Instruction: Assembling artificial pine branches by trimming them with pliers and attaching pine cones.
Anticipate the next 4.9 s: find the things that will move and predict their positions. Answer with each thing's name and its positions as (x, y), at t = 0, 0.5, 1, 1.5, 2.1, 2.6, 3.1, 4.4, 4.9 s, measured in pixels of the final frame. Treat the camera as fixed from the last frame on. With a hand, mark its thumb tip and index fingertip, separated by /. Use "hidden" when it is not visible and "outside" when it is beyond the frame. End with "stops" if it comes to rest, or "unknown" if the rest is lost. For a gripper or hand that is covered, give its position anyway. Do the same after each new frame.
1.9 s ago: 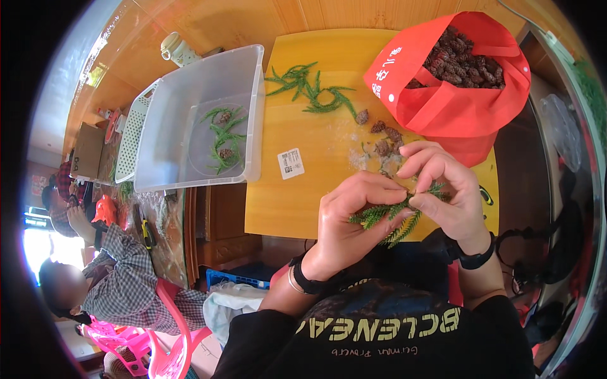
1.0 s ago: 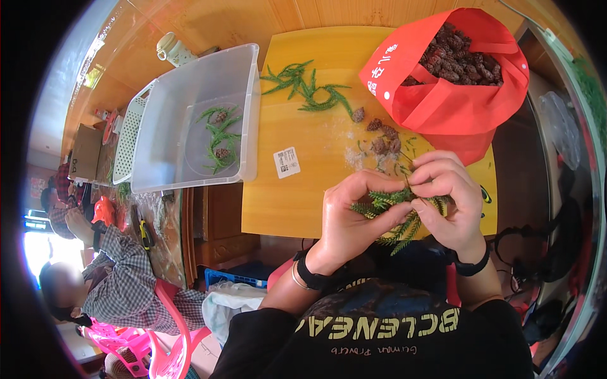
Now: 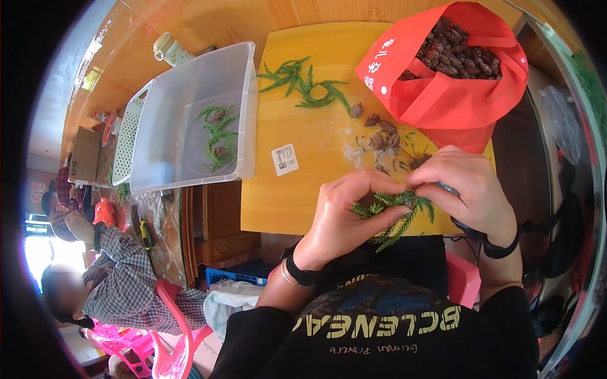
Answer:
green artificial pine wreath with pine cone and wire: (396, 208) (388, 208) (386, 227) (381, 228) (381, 237) (386, 230) (386, 202) (379, 217) (372, 231)
needle-nose pliers with yellow and black handles: (481, 186) (481, 186) (461, 175) (478, 210) (442, 218) (445, 213) (451, 196) (441, 199) (433, 207)
left hand: (399, 211)/(396, 190) (390, 202)/(385, 181) (383, 211)/(387, 192) (376, 210)/(383, 194) (379, 223)/(383, 205) (386, 216)/(385, 196) (393, 197)/(384, 180) (372, 200)/(370, 176) (367, 213)/(371, 195)
right hand: (423, 190)/(419, 178) (471, 178)/(473, 155) (472, 199)/(477, 174) (480, 231)/(487, 229) (446, 241)/(457, 226) (448, 232)/(463, 224) (458, 217)/(476, 211) (451, 228)/(461, 214) (438, 233)/(447, 215)

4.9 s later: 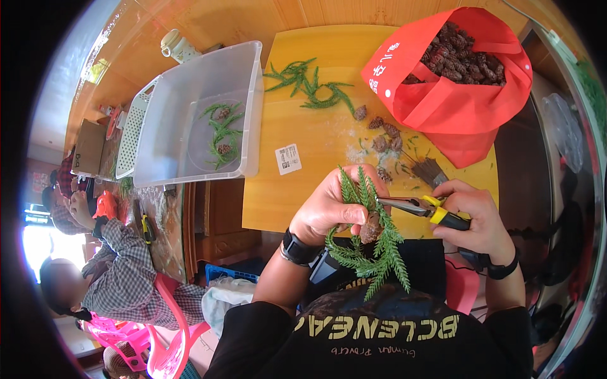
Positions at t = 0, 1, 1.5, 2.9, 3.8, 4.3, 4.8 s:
green artificial pine wreath with pine cone and wire: (372, 232) (377, 189) (382, 219) (388, 240) (393, 247) (389, 258) (398, 215)
needle-nose pliers with yellow and black handles: (432, 210) (445, 191) (438, 170) (429, 162) stops
left hand: (367, 214)/(371, 197) (379, 183)/(377, 169) (381, 207)/(379, 184) (394, 231)/(394, 206) (398, 238)/(397, 214) (397, 247)/(399, 227) (403, 221)/(401, 203)
right hand: (437, 236)/(447, 220) (457, 220)/(469, 213) (450, 188)/(458, 177) (419, 227)/(417, 207) (435, 221)/(433, 214) (431, 227)/(432, 228) (435, 209)/(436, 195)

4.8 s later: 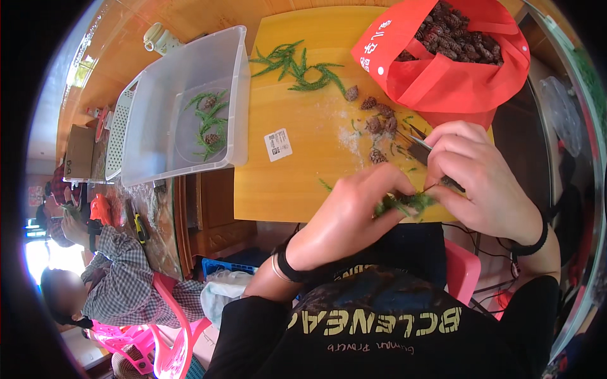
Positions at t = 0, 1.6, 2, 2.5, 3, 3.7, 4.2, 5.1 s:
green artificial pine wreath with pine cone and wire: (398, 203) (400, 216) (398, 239) (400, 234) (403, 199) (388, 213) (377, 199) (347, 238)
needle-nose pliers with yellow and black handles: (424, 143) (424, 143) (424, 143) (424, 143) (424, 143) (435, 153) (458, 160) (439, 193)
left hand: (403, 209)/(402, 189) (404, 217)/(401, 194) (407, 225)/(400, 202) (403, 222)/(395, 193) (403, 210)/(404, 193) (399, 183)/(397, 176) (387, 171)/(383, 169) (383, 199)/(382, 205)
right hand: (438, 195)/(439, 180) (441, 200)/(439, 181) (447, 205)/(447, 196) (446, 203)/(444, 182) (449, 188)/(451, 178) (444, 182)/(453, 156) (464, 185)/(476, 178) (446, 214)/(461, 201)

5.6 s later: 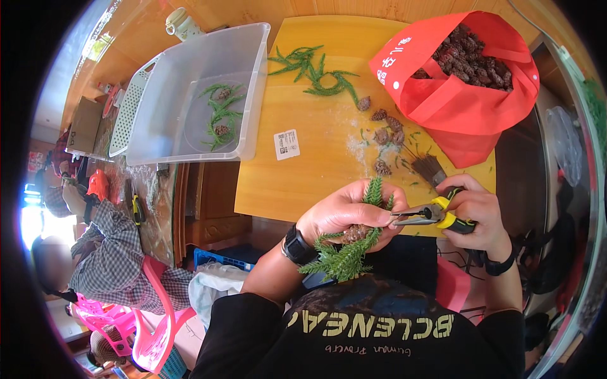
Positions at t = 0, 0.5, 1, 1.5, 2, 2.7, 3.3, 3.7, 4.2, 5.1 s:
green artificial pine wreath with pine cone and wire: (351, 243) (364, 234) (369, 231) (366, 234) (387, 209) (388, 209) (389, 210) (381, 200) (376, 193) (372, 197)
needle-nose pliers with yellow and black handles: (439, 213) (445, 209) (445, 207) (444, 208) (446, 202) (448, 205) (448, 209) (440, 213) (448, 203) (446, 201)
left hand: (393, 211)/(387, 219) (395, 205)/(392, 204) (393, 200)/(392, 195) (396, 210)/(398, 206) (387, 189)/(387, 188) (388, 192)/(389, 192) (388, 194)/(389, 191) (385, 189)/(384, 180) (380, 186)/(381, 175) (379, 192)/(374, 175)
right hand: (442, 227)/(458, 220) (450, 229)/(465, 222) (449, 231)/(465, 224) (448, 232)/(465, 222) (451, 226)/(466, 222) (452, 226)/(466, 224) (451, 228)/(462, 226) (443, 238)/(457, 236) (457, 230)/(473, 228) (455, 229)/(475, 228)

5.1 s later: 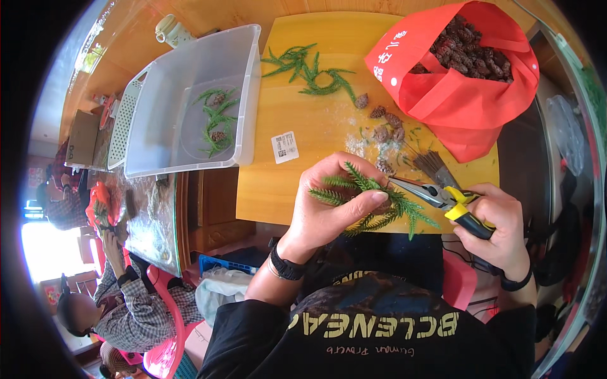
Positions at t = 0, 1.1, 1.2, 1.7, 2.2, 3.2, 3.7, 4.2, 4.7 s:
green artificial pine wreath with pine cone and wire: (374, 202) (390, 206) (386, 205) (365, 195) (358, 189) (378, 216) (377, 224) (378, 221) (374, 229)
needle-nose pliers with yellow and black handles: (451, 202) (461, 243) (458, 242) (460, 199) (445, 196) (444, 203) (444, 207) (446, 201) (444, 205)
left hand: (381, 196)/(375, 179) (397, 235)/(400, 218) (393, 229)/(394, 216) (378, 197)/(371, 183) (375, 192)/(372, 183) (375, 207)/(379, 198) (377, 213)/(382, 203) (379, 210)/(378, 195) (378, 210)/(380, 204)
right hand: (460, 229)/(480, 227) (491, 242)/(478, 256) (491, 247)/(483, 265) (465, 240)/(477, 218) (458, 226)/(471, 211) (458, 229)/(469, 216) (458, 229)/(469, 216) (455, 230)/(466, 210) (454, 224)/(467, 209)

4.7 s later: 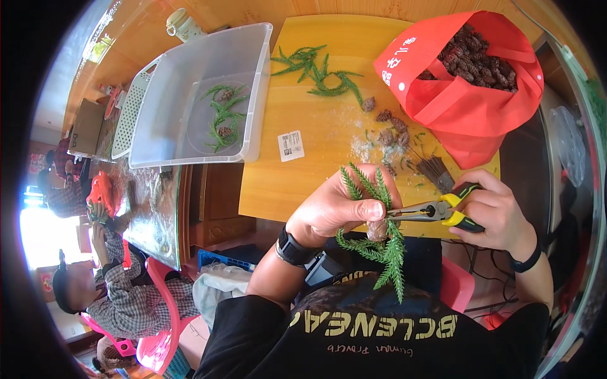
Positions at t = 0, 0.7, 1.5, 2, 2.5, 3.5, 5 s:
green artificial pine wreath with pine cone and wire: (377, 229) (384, 211) (388, 198) (391, 189) (405, 177) (415, 188) (393, 194)
needle-nose pliers with yellow and black handles: (446, 210) (453, 198) (451, 198) (454, 190) (434, 142) (396, 185) (434, 204)
left hand: (382, 211)/(384, 206) (390, 207)/(386, 188) (387, 205)/(386, 178) (384, 190)/(380, 167) (403, 200)/(390, 154) (394, 195)/(395, 173) (390, 186)/(388, 177)
right hand: (454, 229)/(468, 215) (458, 233)/(467, 213) (458, 229)/(475, 219) (461, 227)/(468, 215) (422, 182)/(431, 183) (417, 192)/(394, 189) (439, 246)/(434, 231)

